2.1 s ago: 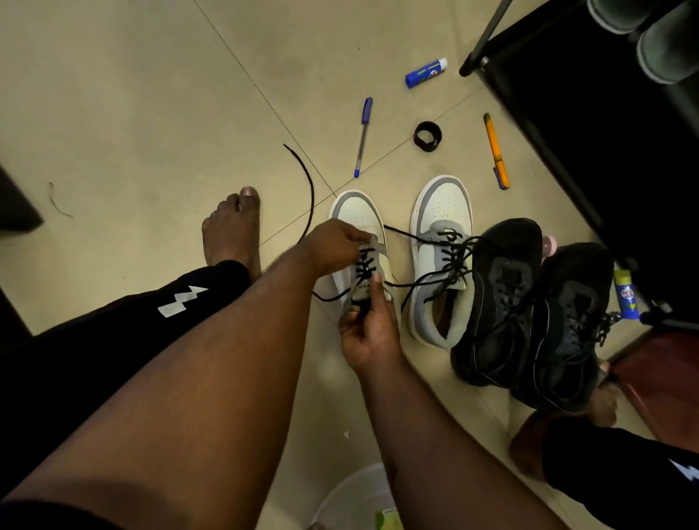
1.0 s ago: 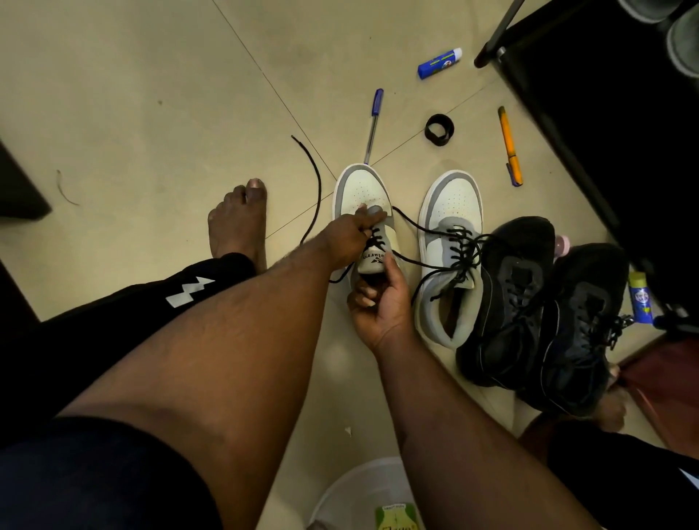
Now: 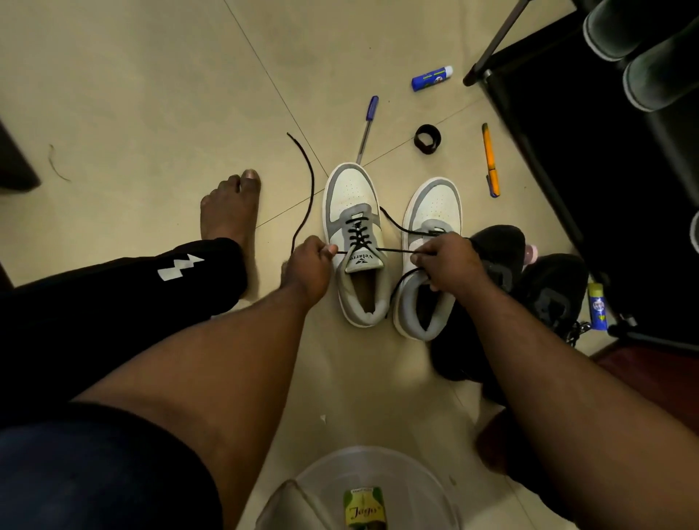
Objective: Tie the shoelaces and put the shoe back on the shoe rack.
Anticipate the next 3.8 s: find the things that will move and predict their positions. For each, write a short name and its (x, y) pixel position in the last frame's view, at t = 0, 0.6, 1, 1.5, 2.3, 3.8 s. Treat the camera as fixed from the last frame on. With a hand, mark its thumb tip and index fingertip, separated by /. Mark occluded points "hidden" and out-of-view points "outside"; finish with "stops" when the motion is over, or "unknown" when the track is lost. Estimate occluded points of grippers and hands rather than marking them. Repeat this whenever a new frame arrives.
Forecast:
white and grey sneaker: (356, 244) (395, 336) (415, 335) (430, 296) (385, 262) (371, 248)
left hand: (331, 244)/(328, 257) (378, 208)/(398, 241) (578, 74)/(569, 122) (579, 151)/(576, 156) (259, 222)/(241, 200) (342, 249)/(338, 258)
right hand: (415, 256)/(417, 268) (428, 245)/(432, 282) (671, 117)/(615, 76) (632, 117)/(601, 67) (578, 183)/(563, 165) (402, 249)/(402, 252)

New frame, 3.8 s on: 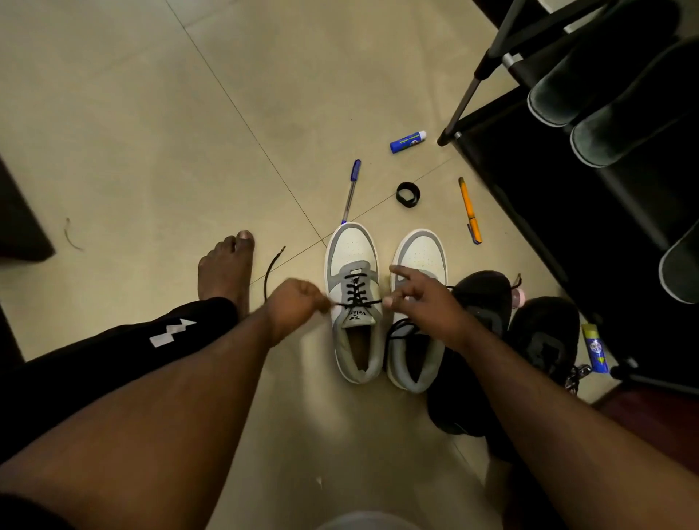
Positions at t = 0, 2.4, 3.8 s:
white and grey sneaker: (355, 302) (354, 306) (368, 307)
left hand: (328, 303)/(324, 312) (376, 321)/(361, 321) (388, 365)/(375, 350)
right hand: (383, 301)/(384, 304) (362, 299)/(380, 294) (422, 380)/(420, 373)

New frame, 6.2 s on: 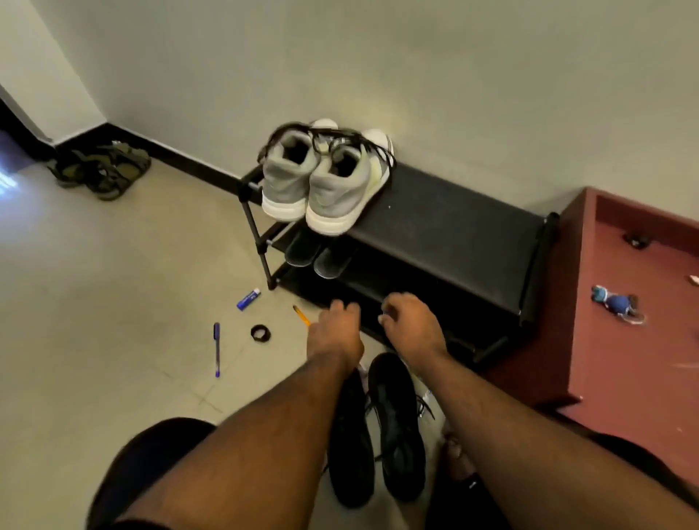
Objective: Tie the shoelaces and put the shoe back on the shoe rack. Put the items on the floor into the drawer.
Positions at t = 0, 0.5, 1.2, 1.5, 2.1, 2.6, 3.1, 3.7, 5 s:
black sneaker: (351, 439) (344, 421) (351, 445) (363, 395) (436, 200) (434, 211) stops
black sneaker: (396, 426) (396, 417) (413, 433) (451, 407) (500, 229) (493, 236) stops
blue ballpoint pen: (217, 350) (217, 350) (217, 350) (217, 350) (217, 350) (217, 350) (217, 350) (217, 350) (649, 311)
black ring band: (260, 333) (260, 333) (260, 333) (260, 333) (260, 333) (260, 333) (260, 333) (260, 333) (680, 346)
left hand: (352, 332)/(355, 315) (367, 486)/(360, 477) (359, 489)/(365, 484) (365, 471)/(372, 435) (433, 228)/(438, 222) (432, 237)/(448, 222) (295, 295)/(305, 274) (216, 364)/(210, 355) (649, 368)/(649, 350)
right hand: (382, 314)/(383, 313) (401, 479)/(392, 468) (412, 508)/(405, 491) (458, 497)/(434, 469) (478, 253)/(476, 246) (476, 261)/(472, 247) (340, 289)/(342, 273) (266, 346)/(244, 331) outside/(673, 342)

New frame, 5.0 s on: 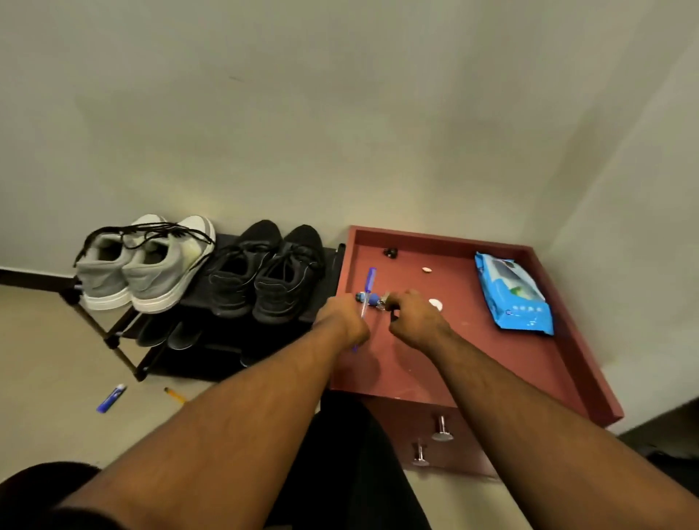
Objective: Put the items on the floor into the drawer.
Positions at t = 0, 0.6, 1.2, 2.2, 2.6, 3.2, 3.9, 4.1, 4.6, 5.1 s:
blue ballpoint pen: (366, 297) (387, 325) (386, 333) stops
black ring band: (393, 314) (408, 328) (413, 333) stops
blue glue stick with white end: (111, 398) (111, 398) (111, 398) (138, 404) (155, 408) (384, 305) (363, 324) stops
orange pen: (177, 396) (177, 396) (177, 396) (171, 405) (195, 349) (431, 319) (435, 335) stops
left hand: (358, 334)/(357, 323) (366, 331)/(367, 329) (132, 421)/(137, 424) (135, 415)/(140, 414) (160, 400)/(173, 385) (379, 317)/(385, 301) (288, 374)/(296, 361) (245, 451)/(252, 438) (262, 445)/(277, 422) (272, 428)/(273, 424)
right hand: (399, 322)/(384, 313) (408, 338)/(403, 312) (205, 370)/(205, 366) (180, 403)/(175, 407) (209, 363)/(204, 360) (438, 324)/(436, 323) (343, 381)/(347, 386) (302, 425)/(301, 426) (300, 432)/(306, 431) (297, 422)/(307, 438)

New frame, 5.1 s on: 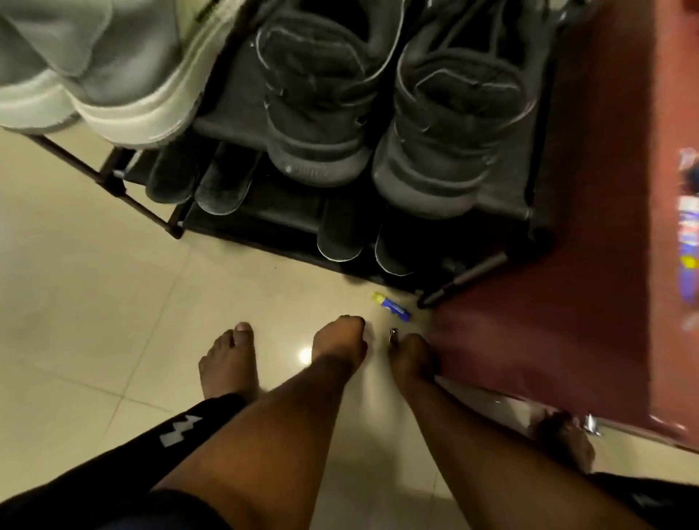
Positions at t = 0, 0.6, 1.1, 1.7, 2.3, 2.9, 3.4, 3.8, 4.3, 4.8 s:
metal nail clipper: (393, 338) outside outside outside outside stops
blue glue stick with yellow end: (392, 307) (392, 307) (392, 307) (392, 307) (392, 307) (402, 342) (430, 403) (453, 426) (567, 496) outside
left hand: (360, 336)/(359, 328) outside outside outside (384, 382)/(386, 358) (395, 335)/(398, 322) (438, 418)/(431, 406) (447, 445)/(444, 423) outside/(555, 512) outside
right hand: (393, 330)/(402, 348) outside outside outside (430, 421)/(420, 391) (428, 408)/(420, 370) (502, 430)/(501, 420) (493, 448)/(496, 431) outside outside

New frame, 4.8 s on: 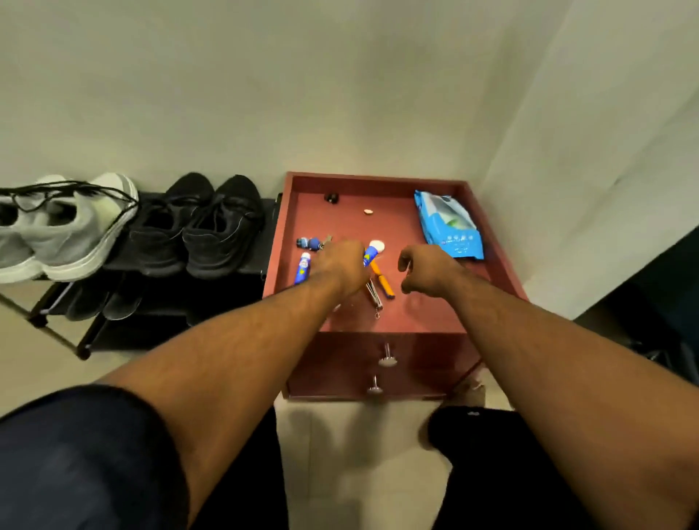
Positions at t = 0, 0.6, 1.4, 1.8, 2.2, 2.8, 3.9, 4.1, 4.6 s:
small pink jar: (331, 297) (331, 297) (331, 297) (331, 297) (331, 297) (339, 295) (327, 396) (325, 415) (325, 415)
metal nail clipper: (374, 294) (374, 294) (374, 294) (374, 294) (374, 294) (373, 289) (380, 433) (383, 426) (383, 426)
blue glue stick with yellow end: (369, 256) (398, 256) stops
red wooden drawer: (387, 350) (387, 350) (383, 347) (393, 369) (400, 406) (386, 397) stops
left hand: (366, 259)/(358, 263) (405, 252)/(393, 233) (343, 323)/(345, 317) (341, 324)/(341, 318) (343, 324)/(341, 321) (350, 299)/(345, 266) (328, 420)/(336, 410) (356, 399)/(352, 386) (323, 275)/(323, 274)
right hand: (402, 290)/(402, 271) (424, 280)/(420, 280) (385, 366)/(380, 361) (389, 413)/(387, 409) (396, 482)/(398, 473) (375, 301)/(378, 302) (395, 444)/(389, 430) (397, 426)/(392, 422) (382, 278)/(385, 278)

